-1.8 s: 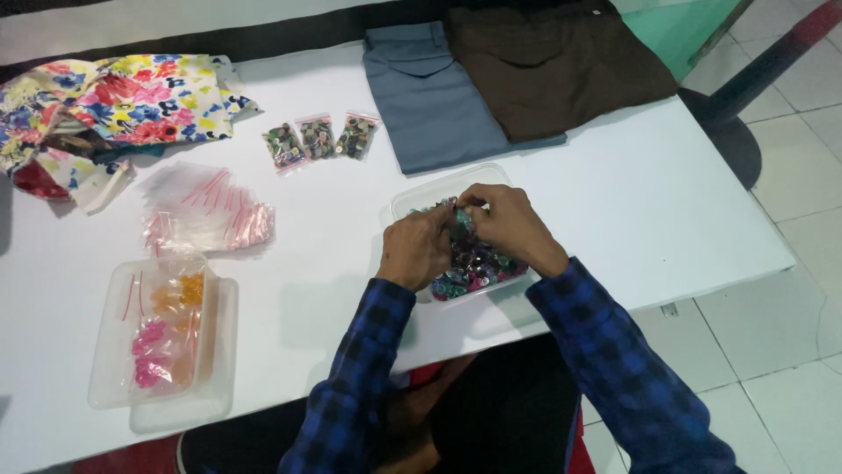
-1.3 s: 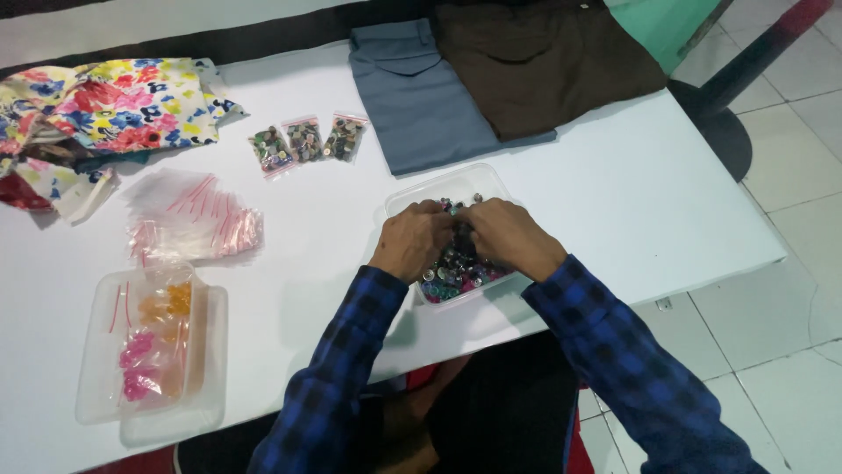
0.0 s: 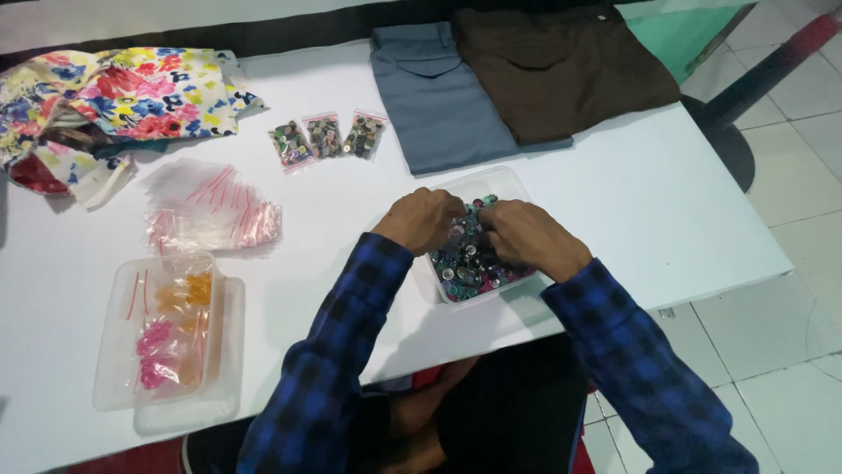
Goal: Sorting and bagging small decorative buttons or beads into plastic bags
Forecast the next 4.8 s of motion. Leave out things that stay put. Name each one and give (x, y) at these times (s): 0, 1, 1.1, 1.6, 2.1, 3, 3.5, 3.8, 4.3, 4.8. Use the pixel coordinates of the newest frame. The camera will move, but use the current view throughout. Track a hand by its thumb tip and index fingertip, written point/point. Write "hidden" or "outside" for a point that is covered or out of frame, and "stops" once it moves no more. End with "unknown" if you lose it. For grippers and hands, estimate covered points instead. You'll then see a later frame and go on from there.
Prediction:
pink buttons: hidden hidden hidden hidden hidden hidden hidden hidden (487, 210) (353, 272)
left hand: (447, 218)/(458, 217) (452, 215)/(454, 218) (449, 213)/(458, 214) (465, 220)/(471, 216) (470, 236)/(471, 236) (476, 220)/(485, 197) (466, 225)/(470, 225) (474, 225)/(471, 226) (488, 220)/(485, 207) (344, 282)/(336, 276)
right hand: (489, 234)/(495, 228) (495, 214)/(495, 209) (501, 209)/(502, 205) (504, 226)/(502, 215) (515, 215)/(498, 210) (494, 219)/(488, 202) (504, 210)/(493, 200) (505, 215)/(488, 208) (496, 217)/(489, 208) (345, 292)/(339, 285)

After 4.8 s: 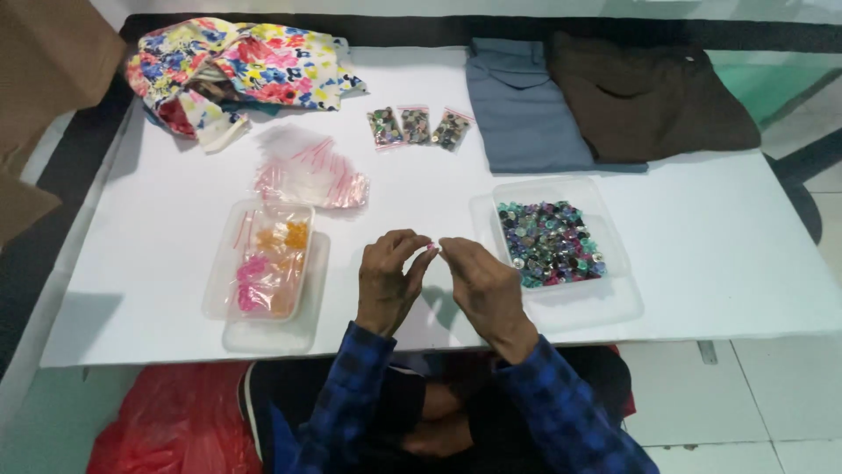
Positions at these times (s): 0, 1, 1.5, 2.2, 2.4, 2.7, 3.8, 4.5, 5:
pink buttons: (433, 248) (420, 261) stops
left hand: (436, 249)/(430, 243) (415, 267)/(412, 261) (415, 275)/(395, 239) (522, 237)/(534, 218) (523, 229)/(536, 218) (516, 220)/(530, 208) (528, 214)/(542, 205) (533, 220)/(540, 215) (524, 226)/(538, 212)
right hand: (441, 256)/(437, 248) (421, 263)/(421, 247) (429, 280)/(434, 251) (559, 229)/(565, 227) (581, 222)/(571, 226) (553, 214)/(553, 208) (591, 214)/(583, 215) (587, 241)/(582, 236) (578, 210)/(572, 210)

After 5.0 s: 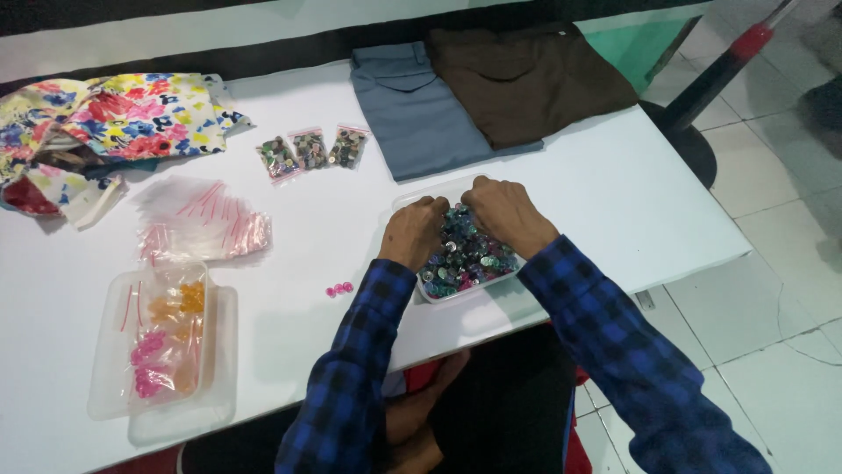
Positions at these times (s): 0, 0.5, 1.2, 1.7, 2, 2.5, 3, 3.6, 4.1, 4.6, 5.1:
pink buttons: hidden hidden hidden (457, 211) (451, 214) (356, 268) (333, 308) (340, 306) (341, 302) stops
left hand: (434, 230)/(444, 213) (435, 232)/(445, 212) (434, 230)/(446, 211) (443, 211)/(448, 203) (446, 214)/(439, 210) (358, 274)/(351, 268) (327, 314)/(323, 308) (334, 315)/(322, 296) (335, 309)/(324, 294) (338, 312)/(328, 295) (340, 313)/(314, 283)
right hand: (479, 205)/(474, 205) (477, 221)/(469, 218) (478, 233)/(473, 219) (467, 214)/(460, 203) (456, 215)/(455, 203) (363, 275)/(351, 272) (337, 313)/(330, 309) (343, 313)/(337, 289) (342, 308)/(339, 274) (340, 313)/(333, 284) (346, 319)/(341, 281)

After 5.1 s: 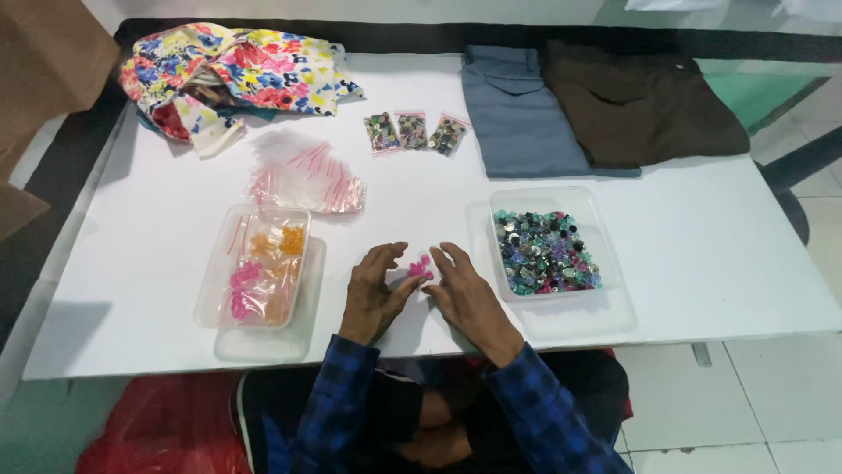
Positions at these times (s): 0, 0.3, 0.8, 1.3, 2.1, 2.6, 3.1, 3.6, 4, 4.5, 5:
pink buttons: hidden hidden hidden hidden hidden hidden (578, 233) (593, 230) (513, 235) (417, 277) (418, 280)
left hand: (425, 280)/(407, 247) (471, 252)/(470, 237) (545, 222)/(558, 219) (538, 235)/(543, 227) (557, 246)/(560, 250) (563, 247)/(573, 252) (576, 247)/(582, 247) (589, 237)/(591, 231) (513, 240)/(512, 229) (410, 285)/(408, 280) (415, 287)/(404, 267)
right hand: (428, 287)/(430, 251) (484, 270)/(486, 254) (584, 214)/(575, 217) (566, 217)/(567, 221) (596, 267)/(596, 255) (593, 254)/(592, 253) (588, 249)/(586, 246) (597, 235)/(592, 210) (526, 245)/(522, 233) (426, 285)/(425, 282) (420, 287)/(428, 255)

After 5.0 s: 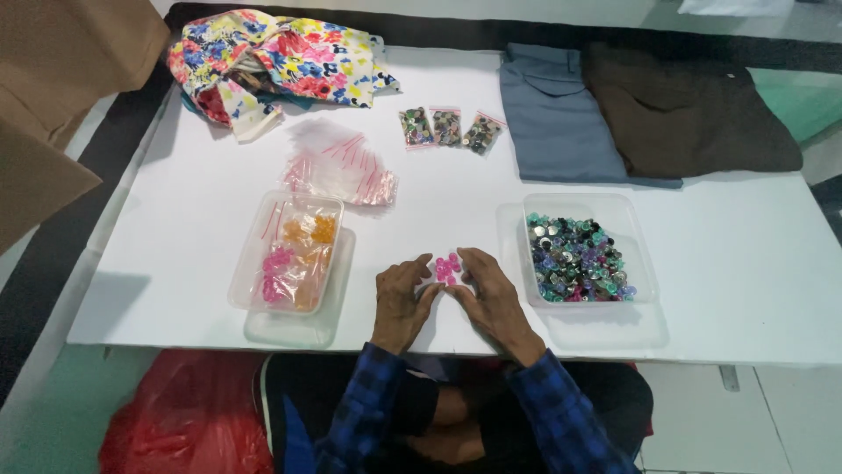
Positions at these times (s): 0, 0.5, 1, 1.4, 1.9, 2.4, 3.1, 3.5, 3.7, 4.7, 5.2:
small clear zip bag: hidden hidden hidden hidden hidden (363, 163) (401, 187) (429, 202) (439, 211) (460, 214) (469, 218)
left hand: (442, 284)/(433, 264) (443, 285)/(439, 265) (422, 265)/(418, 249) (417, 262)/(375, 186) (405, 239)/(356, 171) (401, 232)/(352, 172) (390, 193)/(365, 158) (424, 195)/(415, 196) (430, 213)/(426, 208) (446, 214)/(445, 216) (466, 219)/(460, 220)
right hand: (448, 285)/(458, 253) (444, 285)/(448, 258) (440, 265)/(444, 243) (394, 167)/(395, 158) (365, 153)/(354, 129) (366, 150)/(359, 152) (412, 162)/(397, 162) (437, 192)/(436, 182) (463, 205)/(450, 203) (479, 218)/(480, 194) (484, 231)/(471, 231)

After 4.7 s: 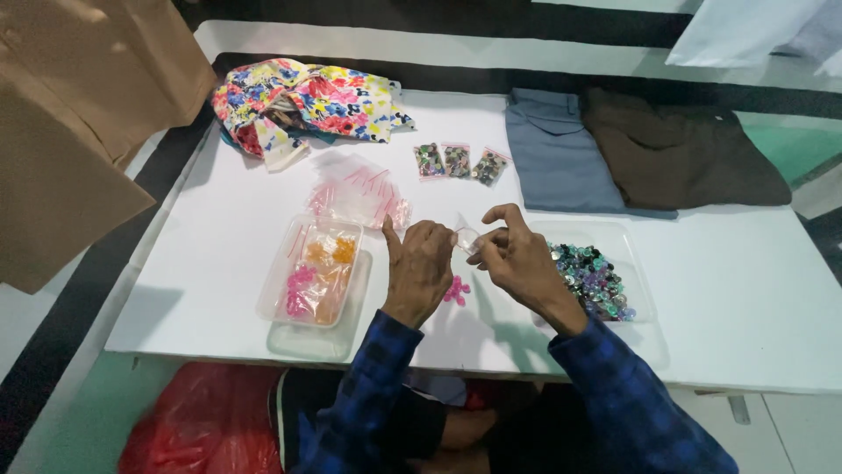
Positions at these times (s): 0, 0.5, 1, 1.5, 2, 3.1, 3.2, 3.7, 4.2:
small clear zip bag: (464, 240) (472, 243) (469, 245) (469, 252) (473, 263) (437, 274) (432, 271) (422, 267) (426, 261)
left hand: (452, 239)/(452, 242) (470, 244)/(464, 245) (457, 242)/(465, 247) (460, 250)/(466, 252) (452, 277)/(465, 273) (429, 273)/(427, 270) (421, 270)/(420, 268) (416, 265)/(418, 257) (418, 263)/(418, 257)
right hand: (481, 243)/(483, 222) (486, 255)/(474, 254) (486, 257)/(466, 253) (496, 262)/(472, 260) (493, 269)/(488, 271) (459, 274)/(459, 249) (466, 281)/(460, 267) (459, 297)/(452, 281) (466, 280)/(464, 271)

